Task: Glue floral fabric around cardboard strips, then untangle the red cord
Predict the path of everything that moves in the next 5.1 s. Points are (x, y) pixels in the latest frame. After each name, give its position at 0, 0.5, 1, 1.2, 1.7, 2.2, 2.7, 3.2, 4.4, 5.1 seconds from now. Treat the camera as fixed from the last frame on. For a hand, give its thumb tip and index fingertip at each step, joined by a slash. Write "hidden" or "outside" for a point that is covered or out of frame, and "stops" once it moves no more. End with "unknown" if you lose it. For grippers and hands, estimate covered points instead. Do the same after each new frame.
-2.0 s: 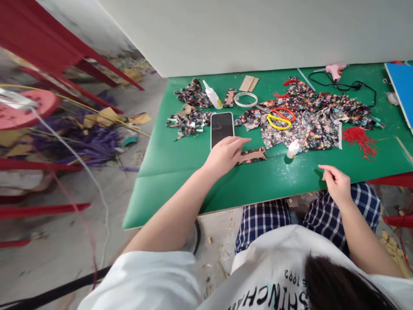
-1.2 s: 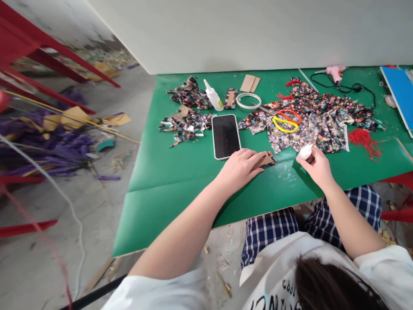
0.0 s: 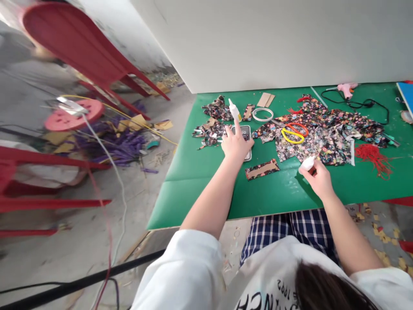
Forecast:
smartphone in white case: (241, 141) (227, 150) stops
white glue bottle: (308, 164) (307, 163) (307, 163) (307, 164) (307, 164) (306, 164) (307, 164) (305, 164) (306, 164) (254, 154)
long cardboard strip wrapped in floral fabric: (262, 170) (262, 170) (262, 170) (264, 169) (260, 163) (266, 163) (267, 163) hidden (253, 149) (226, 152)
left hand: (253, 140)/(238, 121) (236, 151)/(223, 124) (258, 167)/(252, 154) (263, 174)/(257, 167) (253, 170)/(253, 166) (270, 172)/(271, 165) (268, 173)/(271, 166) (274, 179)/(273, 161) (247, 154)/(252, 146) (221, 149)/(218, 139)
right hand: (300, 169)/(304, 166) (301, 169)/(304, 166) (300, 170)/(304, 167) (301, 170)/(304, 167) (300, 170)/(303, 166) (300, 171)/(303, 167) (300, 171)/(303, 167) (299, 172)/(302, 167) (300, 172)/(303, 167) (245, 152)/(248, 156)

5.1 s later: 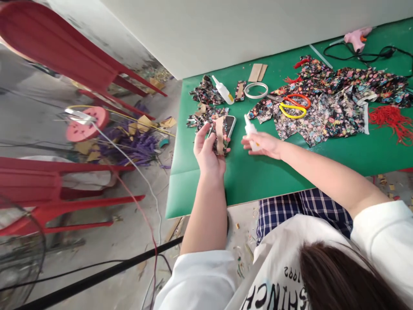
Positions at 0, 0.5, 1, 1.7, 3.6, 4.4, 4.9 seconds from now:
white glue bottle: (252, 135) (354, 117) (411, 141) outside outside (246, 97) (237, 100)
long cardboard strip wrapped in floral fabric: (220, 136) (250, 141) (267, 135) (260, 128) (250, 133) (257, 128) (257, 128)
left hand: (214, 134)/(210, 123) (252, 139)/(254, 131) (269, 140)/(272, 135) (258, 131)/(260, 121) (264, 135)/(268, 131) (253, 106)/(243, 100) (245, 108)/(231, 94)
right hand: (239, 133)/(245, 138) (342, 114)/(337, 126) (386, 141)/(406, 130) outside outside (320, 111)/(317, 105) (324, 119)/(323, 117)

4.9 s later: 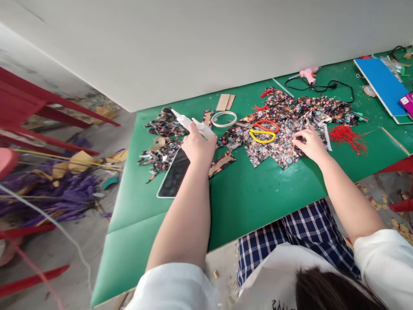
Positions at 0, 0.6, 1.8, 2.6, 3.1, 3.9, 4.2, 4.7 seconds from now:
tangled red cord bundle: (345, 136) (345, 136) (326, 149) (351, 134) (354, 120) (337, 124) (331, 128) (364, 91)
large floral fabric piece: (289, 123) (289, 123) (292, 112) (285, 113) stops
left hand: (214, 138)/(197, 126) (214, 129)/(176, 113) (302, 122)/(297, 117) (286, 122)/(289, 118) (288, 120)/(291, 114) (313, 135)/(312, 115) (330, 140)/(328, 143) (336, 158)/(336, 146)
right hand: (293, 141)/(292, 139) (287, 140)/(285, 134) (321, 143)/(322, 146) (357, 117)/(355, 118) (359, 105)/(358, 104) (337, 113)/(336, 112) (330, 119)/(330, 119) (376, 66)/(380, 64)

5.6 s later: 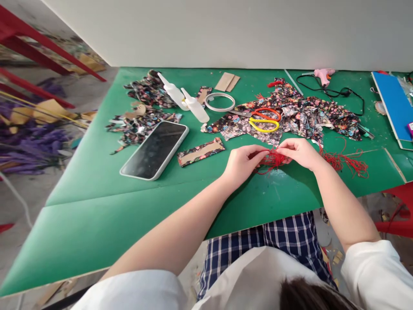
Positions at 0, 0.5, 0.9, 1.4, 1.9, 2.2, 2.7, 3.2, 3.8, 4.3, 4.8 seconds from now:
tangled red cord bundle: (275, 159) (279, 162) (282, 162) (281, 161) (282, 159) (280, 160) (282, 160) (279, 160) (279, 160) (285, 155) (285, 160)
left hand: (268, 152)/(269, 154) (273, 151)/(277, 149) (273, 151)/(277, 149) (273, 152)/(276, 150) (272, 149)/(276, 147) (269, 145)/(274, 145) (275, 151)/(274, 143) (271, 150)/(273, 143) (271, 153)/(276, 153) (294, 158)/(294, 133) (291, 151)/(292, 150)
right hand: (275, 152)/(277, 155) (282, 154)/(281, 155) (279, 153)/(283, 157) (278, 152)/(276, 152) (287, 146)/(287, 139) (289, 145)/(291, 138) (290, 152)/(288, 150) (288, 175)/(283, 164) (290, 159)/(290, 162) (291, 150)/(291, 153) (291, 148)/(290, 148)

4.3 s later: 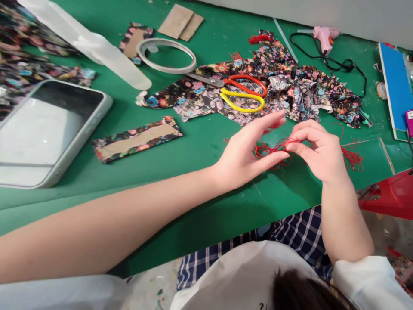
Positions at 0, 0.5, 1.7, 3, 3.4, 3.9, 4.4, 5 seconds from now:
tangled red cord bundle: (274, 151) (273, 155) (273, 153) (273, 153) (275, 154) (274, 154) (277, 154) (281, 155)
left hand: (288, 156)/(289, 118) (283, 143)/(283, 140) (282, 141)/(280, 143) (281, 134)/(276, 138) (280, 134)/(277, 137) (281, 140)/(280, 139) (279, 144)/(280, 133) (285, 142)/(283, 166)
right hand: (284, 144)/(283, 146) (283, 139)/(281, 139) (286, 131)/(284, 132) (349, 128)/(336, 135) (288, 140)/(288, 143) (277, 141)/(278, 143) (310, 128)/(306, 133) (294, 145)/(293, 147)

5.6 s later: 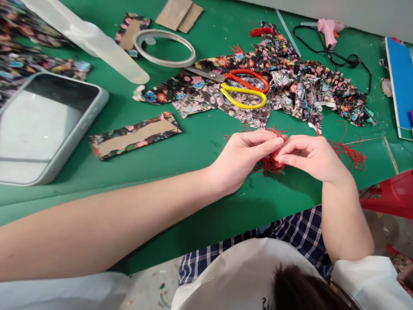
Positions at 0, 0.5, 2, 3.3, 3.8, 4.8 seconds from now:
tangled red cord bundle: (273, 159) (269, 158) (275, 158) (277, 154) stops
left hand: (289, 141)/(285, 145) (289, 135)/(278, 145) (298, 151)/(279, 159) (281, 147)/(279, 155) (279, 150)/(281, 156) (281, 157)/(277, 165)
right hand: (276, 162)/(275, 163) (271, 164)/(272, 168) (281, 148)/(281, 147) (282, 141)/(282, 142) (280, 141)/(280, 142) (281, 140)/(278, 143)

